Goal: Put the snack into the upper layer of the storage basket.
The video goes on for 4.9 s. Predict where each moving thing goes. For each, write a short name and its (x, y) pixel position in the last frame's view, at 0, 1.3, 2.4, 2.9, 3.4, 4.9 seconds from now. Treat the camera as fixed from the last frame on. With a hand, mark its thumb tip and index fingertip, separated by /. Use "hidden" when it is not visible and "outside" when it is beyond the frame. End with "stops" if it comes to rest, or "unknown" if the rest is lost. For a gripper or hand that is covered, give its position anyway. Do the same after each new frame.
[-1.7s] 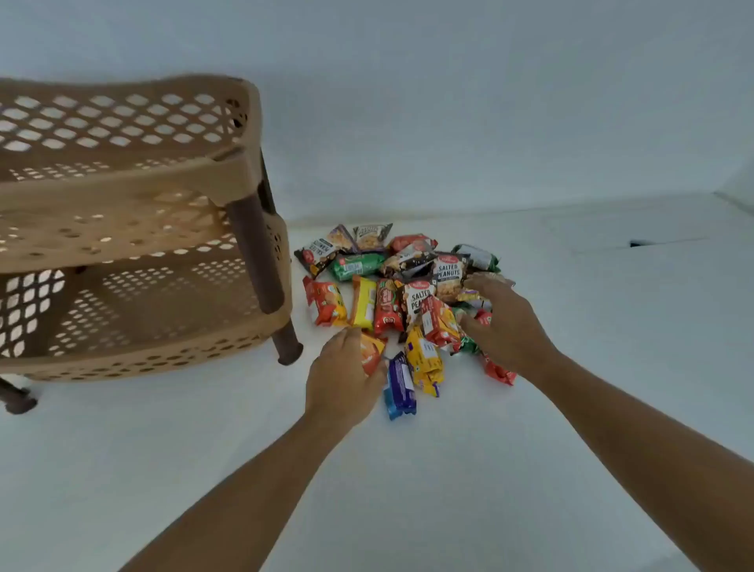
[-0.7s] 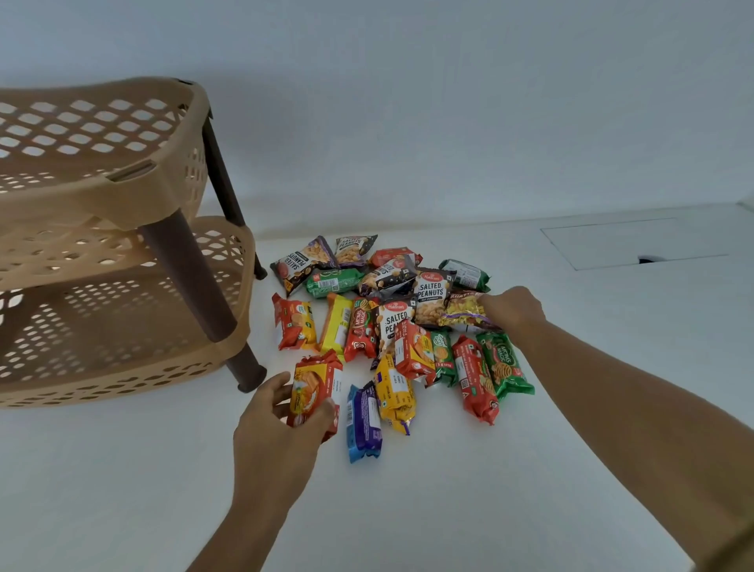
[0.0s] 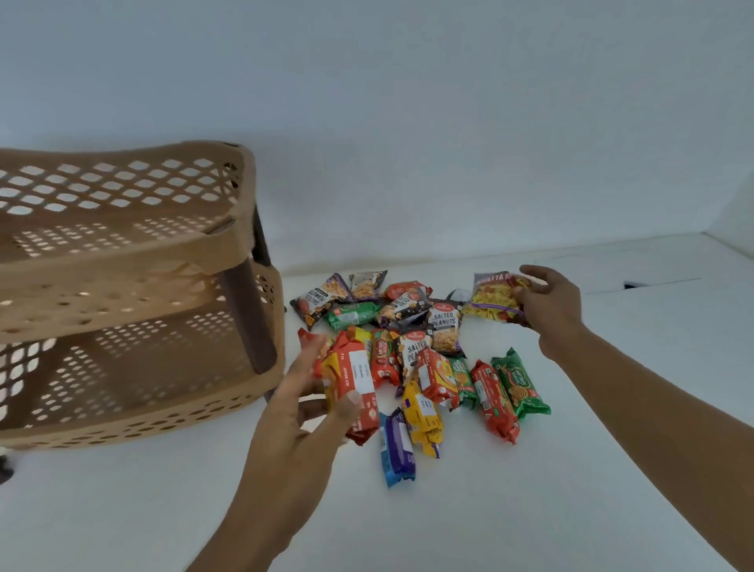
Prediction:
small red-orange biscuit pack: (351, 387) (195, 242) (198, 249) (185, 245) (174, 246) (174, 246)
yellow and purple snack mix bag: (496, 297) (142, 136) (178, 204) (194, 214) (188, 220) (188, 220)
blue Oreo cookie pack: (397, 447) hidden hidden hidden hidden (380, 438)
left hand: (356, 391)/(329, 331) (183, 260)/(195, 237) (184, 265)/(190, 244) (183, 251)/(175, 223) (24, 79)/(25, 35) (386, 432)/(356, 424)
right hand: (518, 292)/(519, 271) (177, 101)/(155, 94) (239, 234)/(197, 194) (216, 207)/(208, 202) (175, 138)/(164, 114) (476, 349)/(468, 340)

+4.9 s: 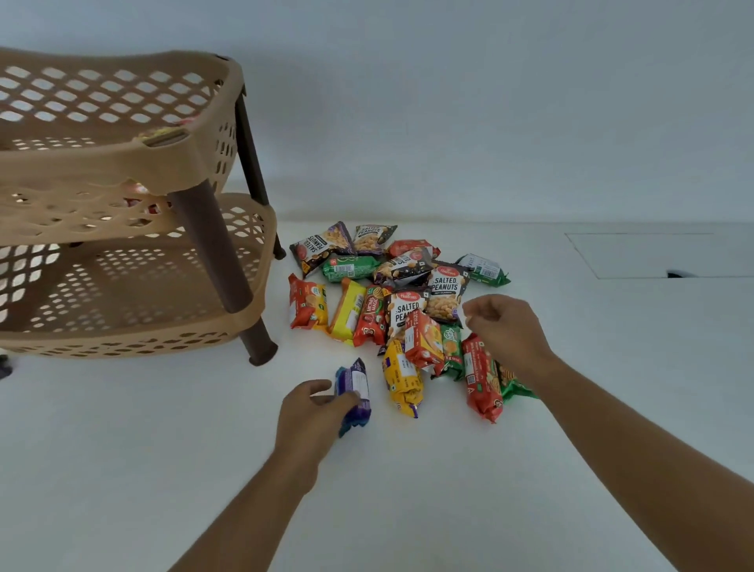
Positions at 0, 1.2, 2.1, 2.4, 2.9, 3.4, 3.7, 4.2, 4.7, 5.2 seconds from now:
blue Oreo cookie pack: (352, 395) (308, 389) outside outside (52, 167) (64, 167) (72, 170) (79, 174) (74, 168) (75, 194)
salted peanuts bag: (445, 290) (470, 271) outside outside outside (66, 77) (91, 122) (92, 128) (90, 123) (97, 134)
left hand: (356, 390)/(330, 378) (295, 390)/(302, 357) outside outside (50, 182)/(86, 163) (53, 182)/(95, 155) (71, 184)/(95, 151) (63, 186)/(115, 153) (71, 179)/(99, 146) (19, 115)/outside
right hand: (469, 319)/(462, 309) (465, 272)/(475, 271) outside outside outside (73, 65)/(100, 84) (90, 107)/(123, 110) (107, 129)/(118, 125) (111, 120)/(119, 118) (72, 30)/(52, 40)

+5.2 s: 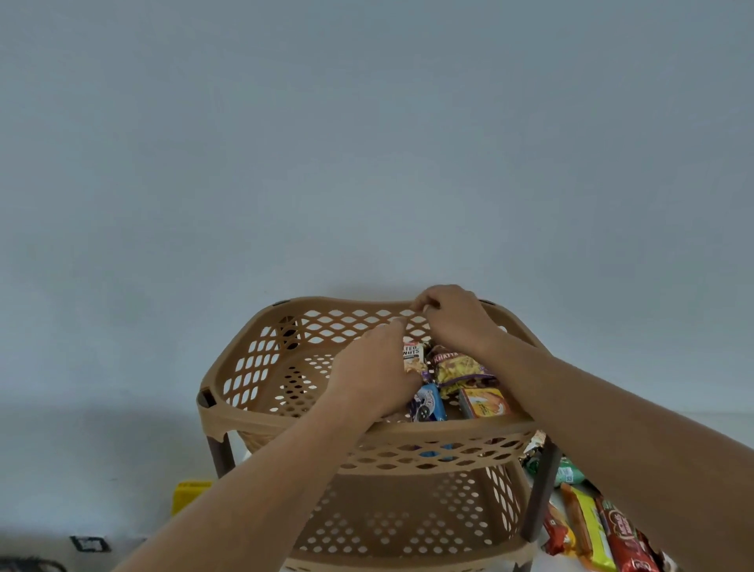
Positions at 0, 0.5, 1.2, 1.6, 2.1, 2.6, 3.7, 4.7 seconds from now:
salted peanuts bag: (631, 472) (631, 472) (631, 472) (631, 472) (631, 472) (631, 476) (702, 440) (632, 525)
left hand: (416, 368)/(405, 311) (518, 461)/(514, 400) outside outside outside (719, 563)/(682, 561) outside outside/(467, 538)
right hand: (431, 304)/(412, 309) (554, 368)/(548, 358) outside outside (734, 513)/(726, 505) (653, 459)/(664, 477) (720, 433)/(698, 434) (621, 470)/(596, 476)

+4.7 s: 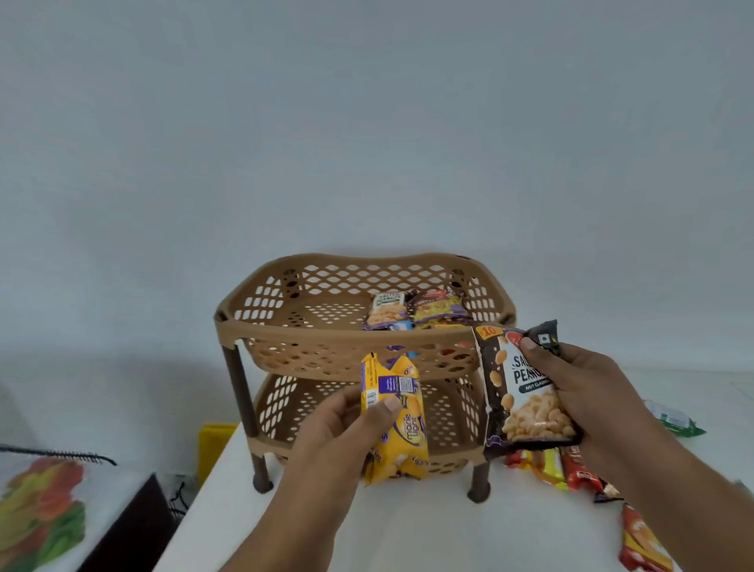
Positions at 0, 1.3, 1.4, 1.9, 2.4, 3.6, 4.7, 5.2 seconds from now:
yellow and purple biscuit pack: (394, 418) (354, 333) stops
salted peanuts bag: (524, 388) (355, 252) (347, 266) (353, 305) stops
left hand: (403, 414)/(402, 391) (354, 328)/(340, 338) (354, 327)/(337, 336) (354, 325)/(351, 329) (355, 326)/(341, 341) (334, 274)/(330, 271) (620, 532)/(589, 493) (677, 537)/(612, 508)
right hand: (517, 347)/(505, 358) (359, 228)/(367, 241) (349, 241)/(359, 254) (342, 289)/(346, 278) (339, 304)/(347, 298) (343, 275)/(350, 258) (687, 436)/(686, 418) (726, 482)/(720, 467)

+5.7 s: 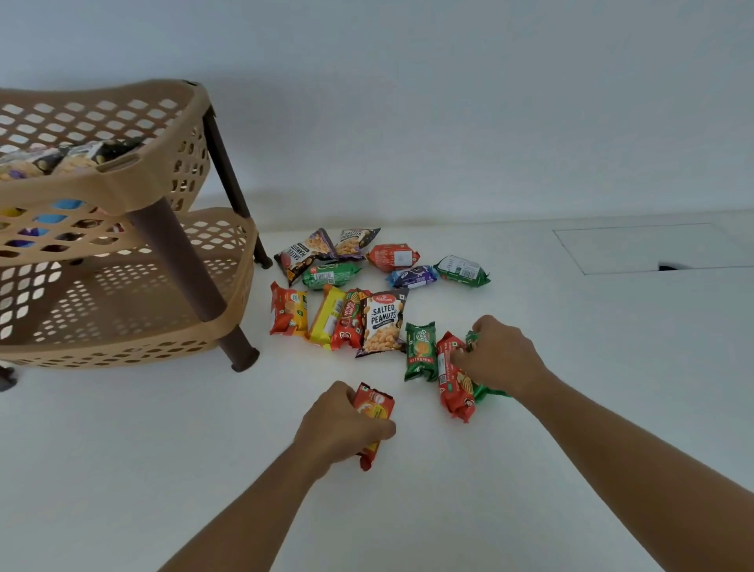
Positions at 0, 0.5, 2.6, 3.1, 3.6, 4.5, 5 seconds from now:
small red-orange biscuit pack: (372, 419) (368, 401) outside outside outside outside outside
long red biscuit pack: (455, 376) (452, 377) hidden outside outside outside outside
left hand: (399, 424)/(362, 398) (382, 391)/(357, 373) outside outside outside outside outside
right hand: (452, 351)/(475, 337) (435, 372)/(460, 350) unknown

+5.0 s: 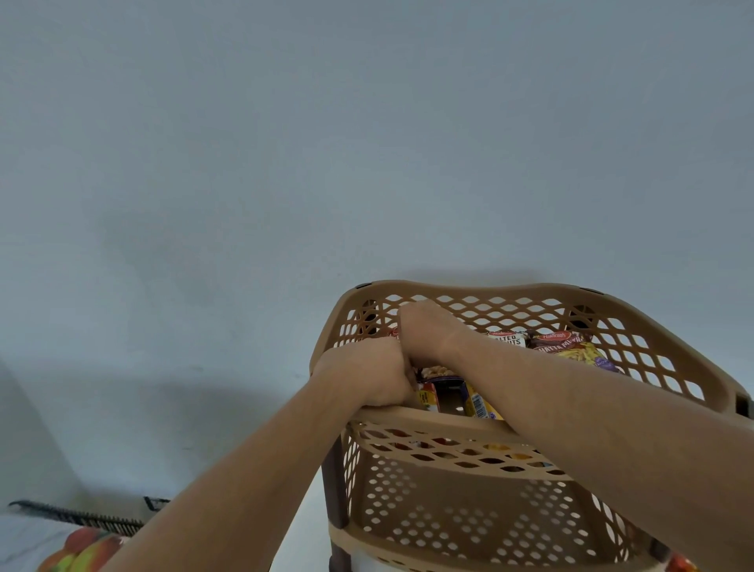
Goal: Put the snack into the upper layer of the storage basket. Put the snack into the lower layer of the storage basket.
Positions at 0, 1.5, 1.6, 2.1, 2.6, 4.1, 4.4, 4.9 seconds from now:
long red biscuit pack: (389, 336) (410, 347) stops
left hand: (420, 400)/(416, 388) (385, 317)/(384, 307) (387, 311)/(384, 306) (445, 339)/(418, 313) (482, 460)/(430, 381) outside outside outside
right hand: (404, 343)/(408, 344) (405, 302)/(419, 289) (414, 301)/(427, 287) (564, 381)/(562, 356) (644, 517)/(655, 417) outside outside outside

